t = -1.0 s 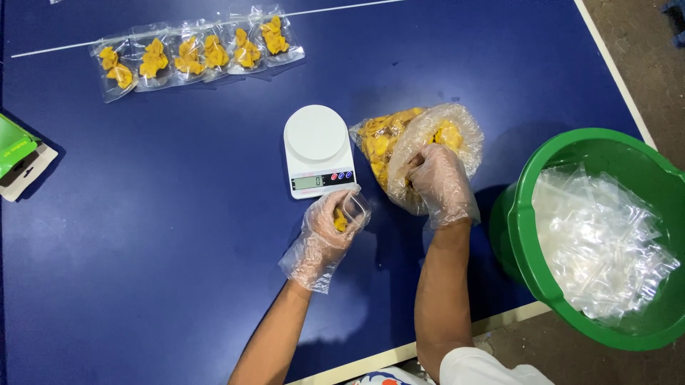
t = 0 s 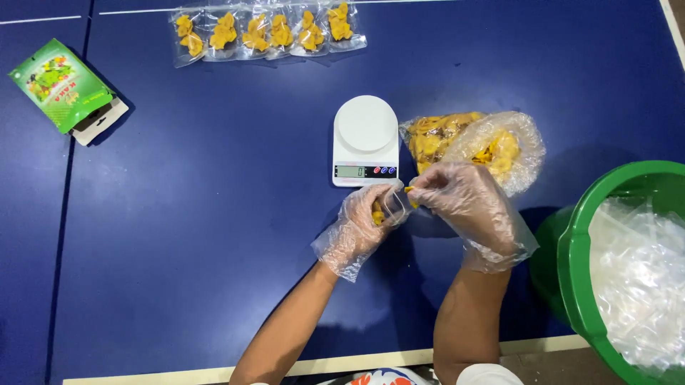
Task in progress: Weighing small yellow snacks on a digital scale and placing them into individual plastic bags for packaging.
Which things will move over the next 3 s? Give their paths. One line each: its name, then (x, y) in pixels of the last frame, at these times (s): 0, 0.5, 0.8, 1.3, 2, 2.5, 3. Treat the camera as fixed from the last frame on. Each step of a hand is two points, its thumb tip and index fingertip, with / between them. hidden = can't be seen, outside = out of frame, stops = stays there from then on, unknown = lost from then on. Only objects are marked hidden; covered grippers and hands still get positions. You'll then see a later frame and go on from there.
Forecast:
small clear plastic bag with yellow snacks: (385, 209) (383, 209) (382, 208) (373, 203) (368, 120) (356, 124) (356, 124)
small yellow snack piece: (412, 197) (397, 205) hidden hidden hidden hidden hidden
left hand: (408, 215)/(395, 186) (406, 218)/(395, 186) (404, 216)/(394, 185) (402, 216)/(383, 169) (363, 204)/(335, 172) (363, 209)/(336, 171) (336, 176)/(312, 154)
right hand: (407, 196)/(413, 191) (400, 190)/(399, 192) (398, 194)/(400, 192) (388, 202)/(390, 203) (401, 134)/(408, 125) (389, 140)/(406, 119) (390, 137)/(422, 104)

